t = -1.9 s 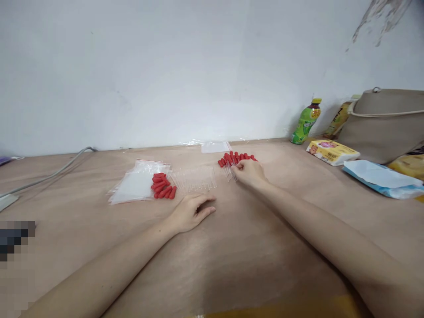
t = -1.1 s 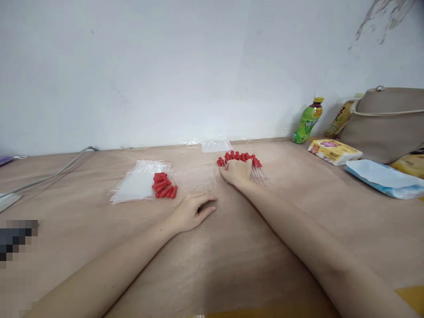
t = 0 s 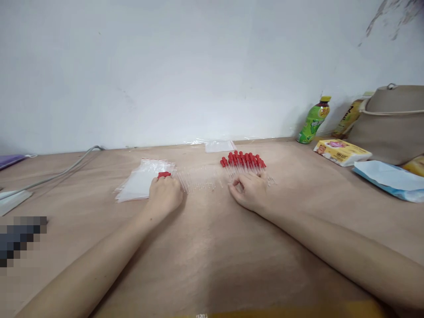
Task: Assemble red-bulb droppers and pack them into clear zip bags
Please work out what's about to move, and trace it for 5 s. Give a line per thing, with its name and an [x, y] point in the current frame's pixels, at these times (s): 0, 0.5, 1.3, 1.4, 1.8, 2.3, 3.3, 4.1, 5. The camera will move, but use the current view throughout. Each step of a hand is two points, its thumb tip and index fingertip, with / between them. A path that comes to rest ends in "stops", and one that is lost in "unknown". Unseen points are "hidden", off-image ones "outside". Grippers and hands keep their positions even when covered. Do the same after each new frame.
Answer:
red rubber bulb: hidden [206, 201] [209, 196] [209, 198] [211, 201] [209, 204] [223, 177] [226, 166] hidden
clear dropper tube: [231, 183] [228, 188] [224, 198] [224, 199] [224, 201] [224, 203] [237, 193] hidden hidden
left hand: [174, 190]/[174, 193] [207, 202]/[206, 203] [211, 199]/[214, 196] [211, 199]/[214, 198] [215, 204]/[217, 203] [216, 206]/[217, 204] [211, 199]/[209, 184] [211, 202]/[211, 203] [174, 193]/[181, 191]
right hand: [232, 184]/[237, 187] [237, 192]/[234, 191] [229, 200]/[223, 199] [230, 200]/[223, 199] [231, 199]/[226, 200] [227, 201]/[226, 204] [232, 189]/[236, 198] [221, 168]/[227, 172] [226, 173]/[227, 175]

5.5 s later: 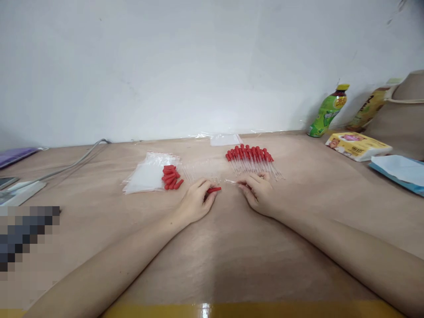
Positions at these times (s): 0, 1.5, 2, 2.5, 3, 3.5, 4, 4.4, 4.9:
red rubber bulb: [214, 190] [216, 194] [215, 195] [212, 198] [214, 197] [236, 158] [236, 153] hidden hidden
clear dropper tube: [234, 183] [229, 194] [229, 194] [228, 196] [228, 196] [245, 172] hidden hidden hidden
left hand: [214, 192]/[218, 190] [218, 196]/[222, 196] [218, 197]/[221, 197] [219, 200]/[220, 198] [221, 199]/[223, 197] [211, 191]/[209, 189] [212, 192]/[208, 195] [211, 192]/[207, 193] [177, 183]/[178, 182]
right hand: [243, 186]/[238, 186] [238, 193]/[232, 194] [238, 192]/[233, 196] [232, 194]/[233, 200] [229, 193]/[231, 202] [239, 166]/[240, 173] [234, 156]/[239, 158] [220, 164]/[226, 165] [220, 167]/[224, 168]

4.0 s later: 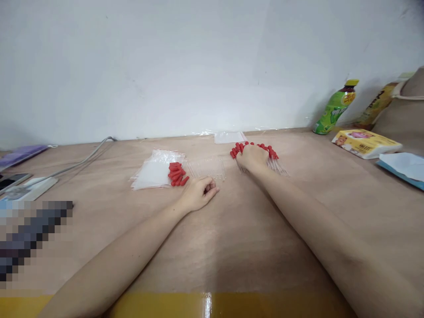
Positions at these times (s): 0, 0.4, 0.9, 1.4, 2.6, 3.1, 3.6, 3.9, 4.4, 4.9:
red rubber bulb: hidden hidden hidden [217, 180] [215, 179] [219, 186] [217, 188] [218, 190] [233, 157] [243, 150]
clear dropper tube: hidden hidden [223, 170] [237, 174] [229, 180] [232, 186] [232, 186] [232, 189] [244, 170] hidden
left hand: [217, 189]/[213, 191] [216, 188]/[212, 190] [183, 179]/[184, 178] [217, 182]/[220, 176] [217, 180]/[219, 178] [222, 188]/[224, 188] [223, 191]/[225, 189] [224, 193]/[226, 192] [219, 186]/[218, 172] [220, 188]/[220, 189]
right hand: [239, 153]/[244, 155] [225, 161]/[230, 162] [225, 164]/[228, 165] [241, 178]/[236, 175] [239, 183]/[234, 185] [240, 184]/[235, 186] [239, 185]/[238, 190] [236, 187]/[238, 194] [245, 169]/[246, 176] [242, 153]/[246, 159]

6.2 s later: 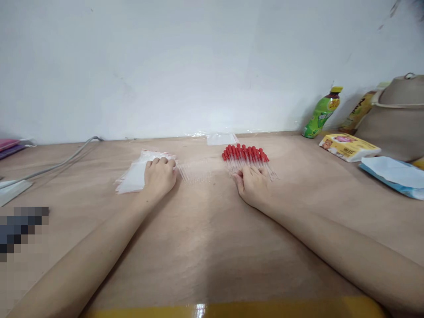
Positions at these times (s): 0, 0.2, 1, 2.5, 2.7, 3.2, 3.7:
red rubber bulb: hidden hidden [209, 187] [211, 191] [211, 190] [243, 155] [238, 150]
clear dropper tube: [235, 175] [235, 174] [228, 184] [225, 191] [225, 190] [250, 168] hidden
left hand: [173, 169]/[173, 169] [174, 168]/[179, 163] [212, 188]/[214, 187] [218, 195]/[220, 193] [217, 193]/[219, 192] [213, 191]/[214, 190] [212, 192]/[215, 191]
right hand: [237, 175]/[240, 178] [237, 173]/[239, 177] [235, 184]/[229, 183] [228, 189]/[227, 193] [227, 189]/[227, 193] [243, 163]/[245, 168] [236, 154]/[239, 159]

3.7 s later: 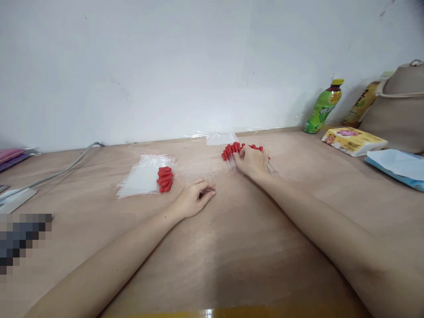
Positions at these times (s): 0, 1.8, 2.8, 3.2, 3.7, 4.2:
red rubber bulb: hidden hidden [181, 176] [182, 174] [209, 183] [212, 188]
clear dropper tube: hidden [236, 181] [233, 179] [234, 178] [225, 182] [225, 188]
pile of red rubber bulbs: [165, 179] hidden [182, 174] stops
right hand: [237, 153]/[240, 158] [238, 182]/[237, 184] [238, 180]/[239, 183] [238, 178]/[237, 180] [230, 184]/[225, 182] [229, 188]/[221, 188]

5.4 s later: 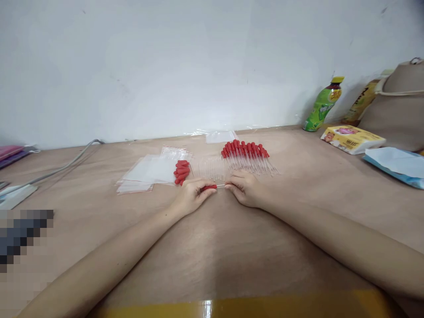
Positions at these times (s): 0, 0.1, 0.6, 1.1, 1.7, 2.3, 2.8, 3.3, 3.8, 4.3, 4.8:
red rubber bulb: [209, 187] [210, 188] [208, 185] [249, 145] hidden hidden hidden hidden hidden hidden hidden
red rubber bulb: hidden hidden hidden hidden hidden [180, 171] [199, 169] [208, 181] [212, 186] [211, 191] [211, 192]
clear dropper tube: hidden hidden hidden hidden hidden [222, 164] [228, 168] [224, 180] [226, 186] [226, 188] [225, 190]
left hand: [215, 190]/[217, 187] [215, 190]/[217, 188] [213, 187]/[214, 181] [210, 186]/[209, 183] [205, 181]/[204, 181] [187, 171]/[183, 173] [200, 172]/[203, 168] [212, 184]/[213, 181] [214, 188]/[217, 188] [217, 192]/[218, 193] [217, 194]/[218, 194]
right hand: [227, 185]/[226, 189] [226, 185]/[226, 190] [224, 186]/[225, 188] [246, 150]/[248, 157] [226, 165]/[231, 170] [223, 167]/[226, 172] [237, 175]/[229, 172] [234, 183]/[229, 184] [231, 187]/[228, 189] [231, 186]/[229, 189] [227, 189]/[232, 196]

